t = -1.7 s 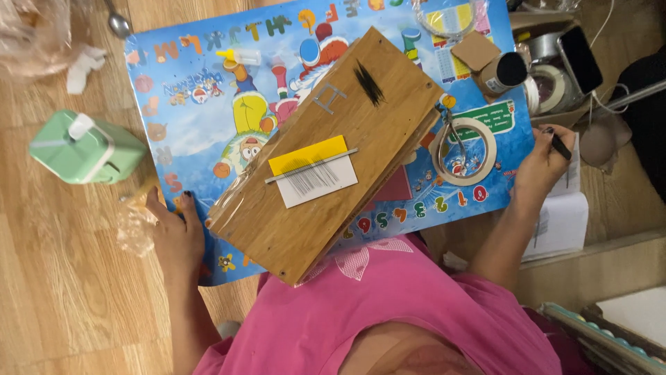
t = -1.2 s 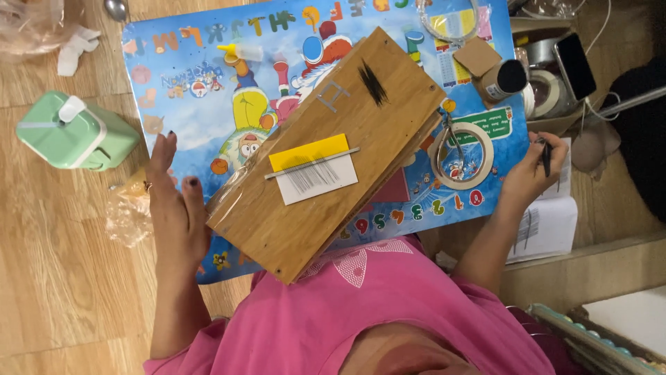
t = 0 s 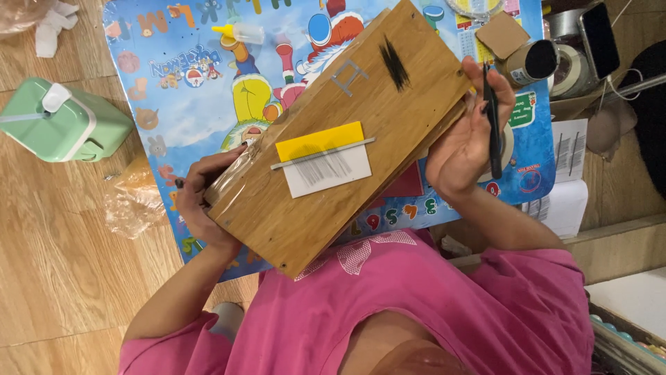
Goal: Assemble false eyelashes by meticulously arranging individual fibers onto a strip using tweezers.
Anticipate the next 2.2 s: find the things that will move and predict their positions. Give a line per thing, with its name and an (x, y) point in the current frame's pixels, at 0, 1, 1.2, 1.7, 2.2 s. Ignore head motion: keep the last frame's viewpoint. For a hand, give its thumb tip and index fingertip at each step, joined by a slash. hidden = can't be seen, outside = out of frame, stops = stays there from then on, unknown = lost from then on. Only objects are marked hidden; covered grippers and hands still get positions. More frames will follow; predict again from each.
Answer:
black tweezers: (492, 123) (488, 110) (504, 109) (504, 108) (493, 108)
wooden work board: (338, 141) (339, 143) (340, 146) (348, 145) (352, 145)
left hand: (191, 182)/(233, 163) (342, 217)/(316, 170) (337, 212)/(286, 155) (395, 152)/(421, 74) (402, 135)/(411, 56)
right hand: (482, 108)/(490, 79) (458, 80)/(464, 70) (454, 76)/(461, 72) (477, 62)/(475, 62) (458, 61)/(440, 79)

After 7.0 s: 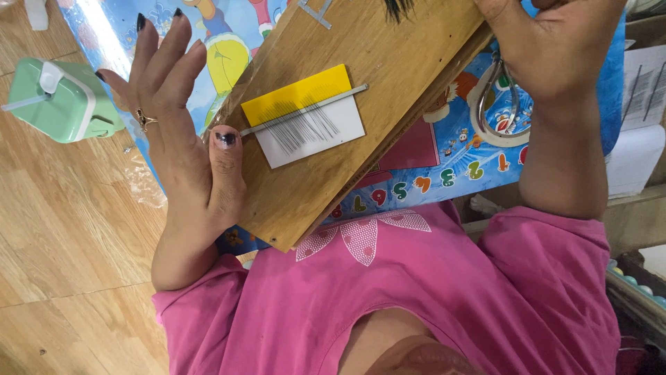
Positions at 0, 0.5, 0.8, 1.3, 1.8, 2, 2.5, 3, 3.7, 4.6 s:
left hand: (217, 128)/(204, 52) (221, 127)/(208, 52) (224, 126)/(212, 51) (244, 126)/(223, 55) (251, 134)/(227, 55) (248, 133)/(224, 58) (254, 134)/(228, 59) (251, 127)/(228, 53) (257, 121)/(222, 54) (260, 121)/(224, 56)

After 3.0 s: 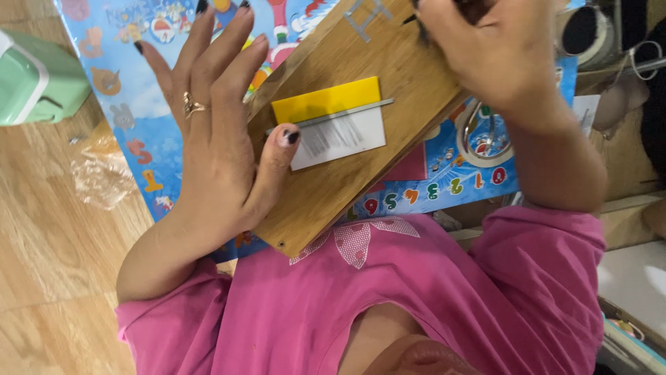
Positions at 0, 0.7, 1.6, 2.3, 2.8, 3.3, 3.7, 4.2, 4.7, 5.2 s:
black tweezers: (458, 5) outside outside outside (622, 0) (615, 1) (627, 1) (544, 19) (495, 18) (527, 11)
left hand: (286, 121)/(269, 44) (291, 116)/(270, 44) (291, 116)/(270, 46) (289, 112)/(265, 43) (323, 149)/(285, 51) (361, 193)/(329, 83) (359, 191)/(326, 81) (336, 158)/(287, 61) (345, 174)/(297, 66) (359, 177)/(314, 68)
right hand: outside/(465, 25) outside/(495, 5) outside/(501, 8) outside/(508, 15) outside/(503, 10) outside/(499, 12) outside/(506, 11) (451, 15)/(447, 38) (412, 12)/(411, 25) (434, 13)/(439, 29)

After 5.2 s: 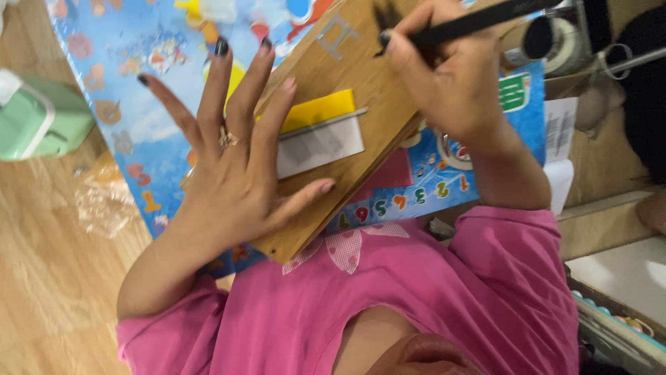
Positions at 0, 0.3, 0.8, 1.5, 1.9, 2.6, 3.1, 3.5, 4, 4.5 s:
black tweezers: (468, 24) (495, 57) (485, 81) (473, 110) (477, 105) (471, 103) (443, 142) (432, 143) (427, 144) (425, 147)
left hand: (339, 175)/(291, 82) (339, 175)/(303, 82) (330, 160)/(300, 82) (336, 159)/(285, 73) (323, 158)/(274, 77) (304, 144)/(251, 85) (293, 138)/(267, 93) (282, 137)/(278, 116) (294, 133)/(302, 111) (301, 139)/(308, 110)
right hand: (392, 31)/(399, 44) (408, 59)/(408, 67) (419, 65)/(412, 77) (416, 85)/(390, 105) (419, 82)/(401, 99) (413, 86)/(415, 92) (374, 128)/(375, 152) (367, 132)/(365, 154) (363, 142)/(364, 156) (365, 143)/(362, 156)

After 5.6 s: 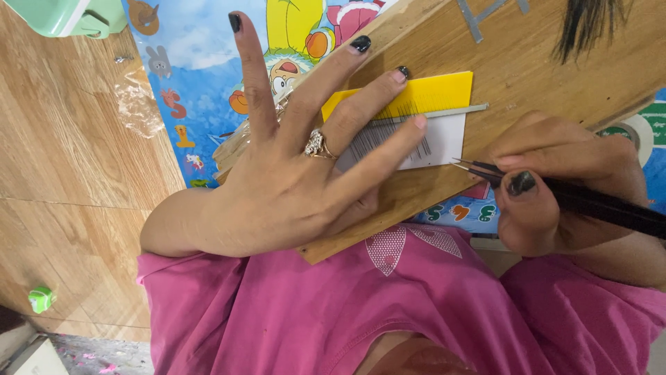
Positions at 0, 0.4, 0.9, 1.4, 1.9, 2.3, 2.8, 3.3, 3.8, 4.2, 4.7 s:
black tweezers: (572, 198) (563, 187) (552, 162) (554, 160) (568, 147) (555, 140) (554, 142) (555, 143) (554, 146) (640, 113) outside
left hand: (384, 144)/(417, 116) (370, 150)/(390, 119) (366, 133)/(352, 145) (369, 131)/(355, 145) (375, 130)/(355, 145) (376, 129)/(354, 145) (381, 130)/(373, 132) (380, 139)/(404, 115) (397, 139)/(429, 97) (400, 137)/(426, 81) (410, 76)/(466, 18)
right hand: (518, 167)/(499, 161) (484, 149)/(471, 148) (481, 127)/(478, 124) (482, 117)/(461, 131) (521, 103)/(505, 128) (497, 102)/(472, 133) (490, 103)/(464, 134) (483, 102)/(455, 134) (481, 109)/(463, 142) (512, 91)/(520, 97) outside

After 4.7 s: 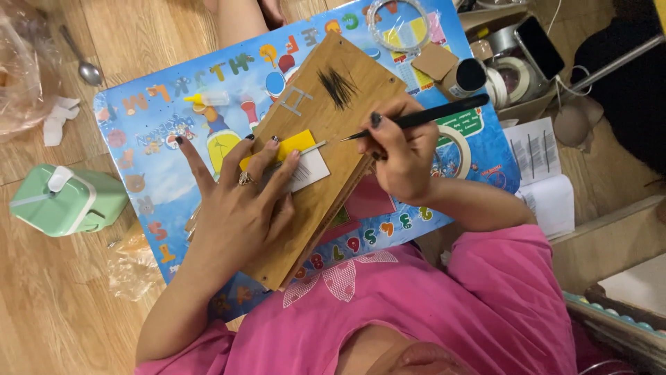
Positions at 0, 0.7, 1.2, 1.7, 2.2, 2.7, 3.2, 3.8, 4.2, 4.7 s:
black tweezers: (418, 118) (412, 89) (411, 103) (411, 109) (436, 105) (431, 117) (429, 117) (441, 103) (387, 107) (378, 112)
left hand: (287, 192)/(296, 158) (281, 197)/(288, 158) (287, 197)/(254, 147) (272, 202)/(209, 138) (307, 230)/(253, 177) (304, 230)/(251, 177) (306, 230)/(252, 176) (307, 230)/(255, 176) (311, 229)/(264, 175) (310, 229)/(273, 174)
right hand: (374, 120)/(374, 129) (370, 88)/(376, 103) (367, 104)/(369, 110) (374, 107)/(373, 112) (397, 102)/(418, 98) (376, 107)/(380, 111) (376, 107)/(381, 112) (392, 100)/(392, 112) (328, 116)/(334, 126) (324, 119)/(329, 121)

